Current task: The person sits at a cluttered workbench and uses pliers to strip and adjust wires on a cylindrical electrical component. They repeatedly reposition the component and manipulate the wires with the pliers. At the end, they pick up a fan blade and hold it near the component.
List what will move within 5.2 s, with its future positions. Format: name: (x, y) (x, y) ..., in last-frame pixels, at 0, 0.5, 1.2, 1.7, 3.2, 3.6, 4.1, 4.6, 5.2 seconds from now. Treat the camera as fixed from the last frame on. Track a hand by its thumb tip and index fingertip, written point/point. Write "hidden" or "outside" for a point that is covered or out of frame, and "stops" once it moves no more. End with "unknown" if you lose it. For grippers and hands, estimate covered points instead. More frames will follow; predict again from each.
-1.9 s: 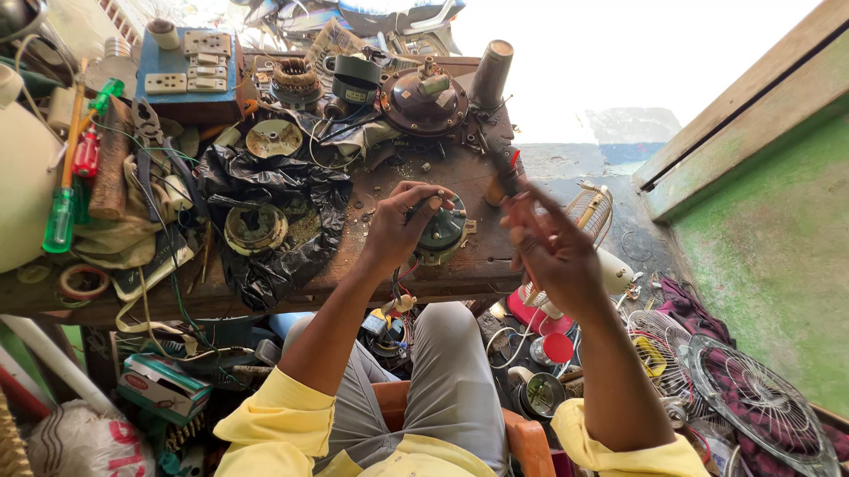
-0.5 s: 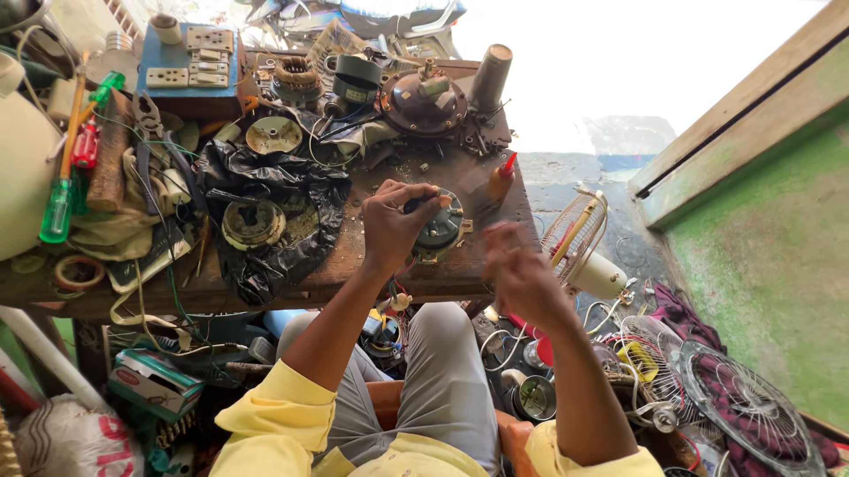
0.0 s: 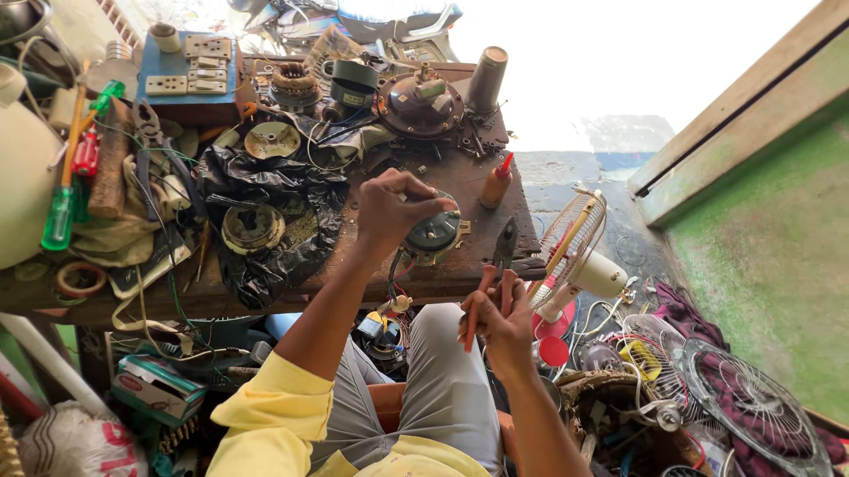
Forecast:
red-handled pliers: (494, 276) (467, 279) (478, 284) (492, 291) (488, 271) (481, 286) (475, 296) stops
left hand: (450, 206)/(431, 195) (432, 199)/(441, 185) (454, 220)/(417, 172) (399, 240)/(454, 193) (438, 211)/(448, 203) (453, 220)/(440, 184) (460, 213)/(419, 213) (436, 210)/(433, 192) (440, 208)/(438, 194)
right hand: (481, 292)/(492, 288) (447, 282)/(461, 282) (457, 298)/(471, 294) (471, 312)/(486, 304) (497, 273)/(489, 275) (486, 294)/(476, 291) (479, 301)/(471, 297) (473, 301)/(469, 299) (469, 302)/(466, 299)

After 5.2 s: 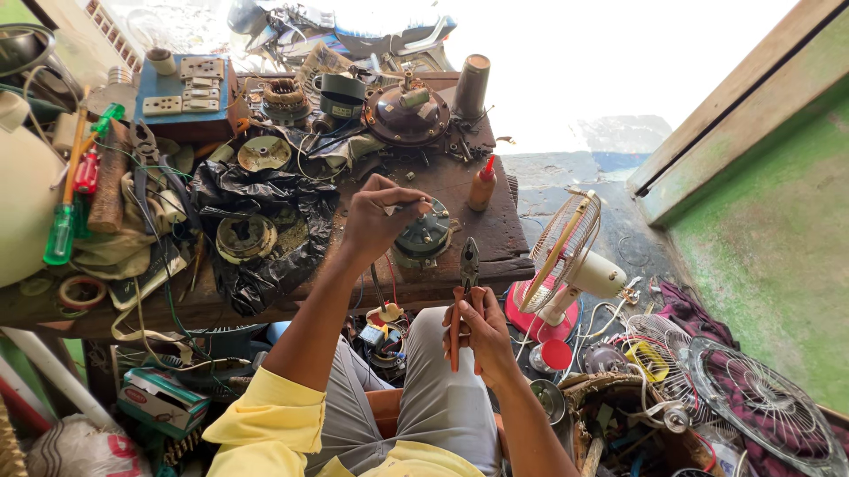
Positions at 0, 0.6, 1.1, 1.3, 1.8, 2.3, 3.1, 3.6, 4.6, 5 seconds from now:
red-handled pliers: (466, 294) (473, 286) (477, 246) (469, 239) (477, 253) stops
left hand: (430, 209)/(428, 195) (435, 210)/(420, 202) (438, 205)/(436, 191) (443, 209)/(420, 201) (422, 273)/(399, 192) (426, 271)/(405, 203) stops
right hand: (463, 301)/(461, 298) (465, 298)/(472, 294) (479, 263)/(486, 236) (467, 236)/(468, 225) (420, 209)/(435, 202) (428, 214)/(428, 203) (422, 209)/(457, 213) (424, 210)/(450, 210) (422, 215)/(440, 205) (421, 208)/(450, 209)

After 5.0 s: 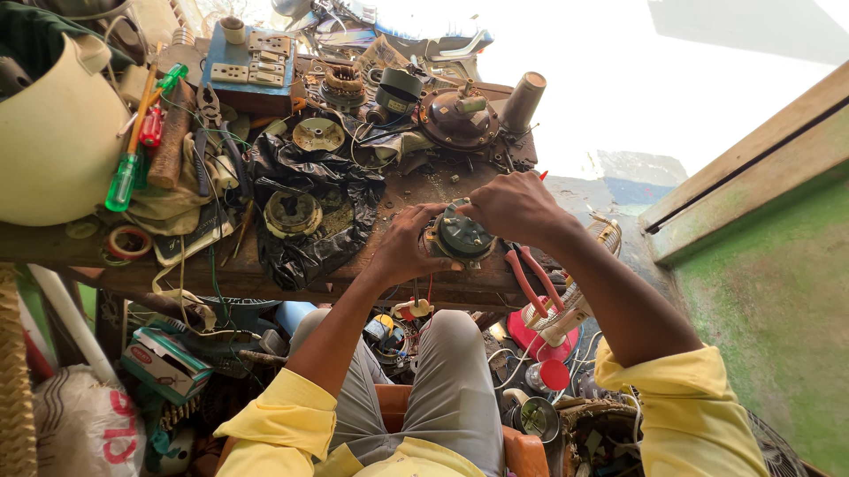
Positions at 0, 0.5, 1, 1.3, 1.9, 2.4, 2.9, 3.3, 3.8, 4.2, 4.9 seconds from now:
dark green cylindrical fan motor: (463, 235) (463, 235) (465, 235) (464, 234) (465, 236) (454, 233) (451, 255) (443, 240) stops
left hand: (460, 274)/(444, 205) (460, 273)/(445, 206) (460, 273)/(446, 206) (461, 274)/(446, 206) (460, 275)/(448, 208) (443, 270)/(409, 180) (435, 289)/(457, 220) (429, 270)/(451, 212) (424, 269)/(444, 210) stops
right hand: (464, 215)/(491, 220) (465, 214)/(486, 214) (476, 212)/(486, 213) (469, 212)/(486, 211) (474, 222)/(484, 215) (473, 227)/(495, 226) (497, 258)/(499, 286) (491, 258)/(485, 272) (486, 254)/(487, 250) (486, 262)/(487, 252) (476, 253)/(487, 263)

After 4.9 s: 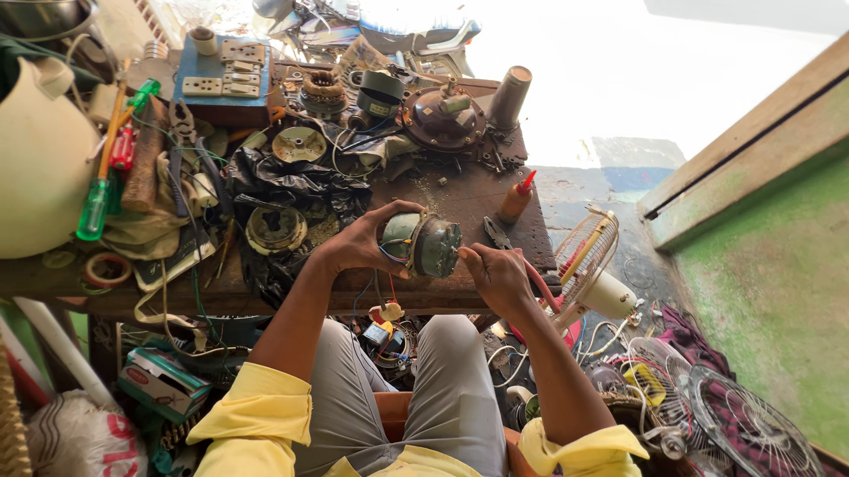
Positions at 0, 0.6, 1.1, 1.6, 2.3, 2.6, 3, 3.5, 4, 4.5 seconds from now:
left hand: (404, 279)/(424, 214) (404, 280)/(423, 216) (405, 281)/(424, 215) (406, 282)/(425, 216) (407, 283)/(427, 218) (407, 283)/(426, 217) (408, 283)/(427, 216) (411, 278)/(447, 218) stops
right hand: (461, 254)/(473, 264) (466, 259)/(474, 260) (469, 253)/(484, 273) (464, 261)/(478, 272) (466, 257)/(475, 262) (469, 262)/(475, 267) (470, 264)/(478, 262) (483, 286)/(484, 278) (471, 282)/(478, 276) (473, 269)/(468, 291)

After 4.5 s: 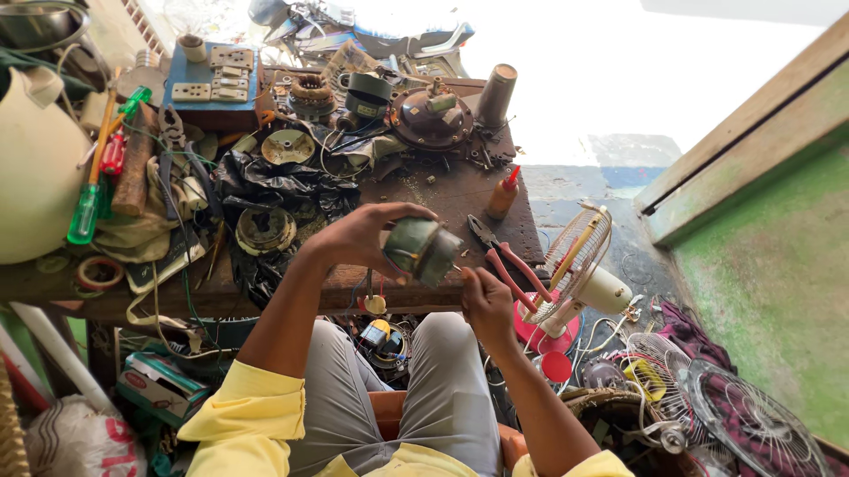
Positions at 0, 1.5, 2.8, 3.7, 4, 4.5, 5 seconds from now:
dark green cylindrical fan motor: (423, 250) (413, 240) (412, 236) (419, 233) stops
oil bottle with red nozzle: (503, 196) (537, 257) (522, 276) (492, 249) (482, 247) (478, 250) (486, 253)
left hand: (401, 283)/(437, 218) (456, 249)/(449, 238) (446, 243)/(438, 230) (421, 230)/(418, 203) (422, 234)/(418, 203) stops
right hand: (467, 273)/(463, 295) (516, 271)/(538, 247) (503, 285)/(526, 267) (480, 258)/(498, 235) (473, 257)/(491, 235) (470, 258)/(489, 237) (476, 260)/(499, 243)

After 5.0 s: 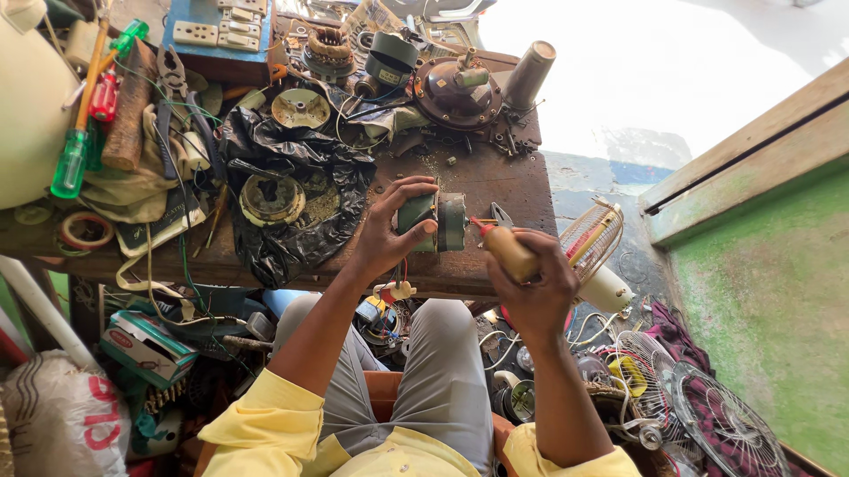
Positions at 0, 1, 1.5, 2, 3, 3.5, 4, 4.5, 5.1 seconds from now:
dark green cylindrical fan motor: (432, 221) (433, 224) (433, 228) (435, 230) (431, 216) (421, 204) stops
red-handled pliers: (513, 236) (513, 236) (513, 236) (513, 236) (514, 242) (465, 282) (467, 288) (460, 262) (483, 253)
oil bottle with red nozzle: (508, 250) (535, 175) stops
left hand: (438, 228)/(434, 190) (439, 239)/(434, 192) (453, 274)/(434, 191) (452, 263)/(439, 195) (411, 199)/(417, 173) (385, 182)/(400, 169) stops
right hand: (492, 255)/(520, 239) (519, 214)/(522, 205) (481, 236)/(486, 244) (482, 246)/(483, 242) (527, 289)/(529, 264) (462, 314)/(492, 276) (469, 317)/(487, 277) (457, 281)/(483, 248) (469, 286)/(500, 243)

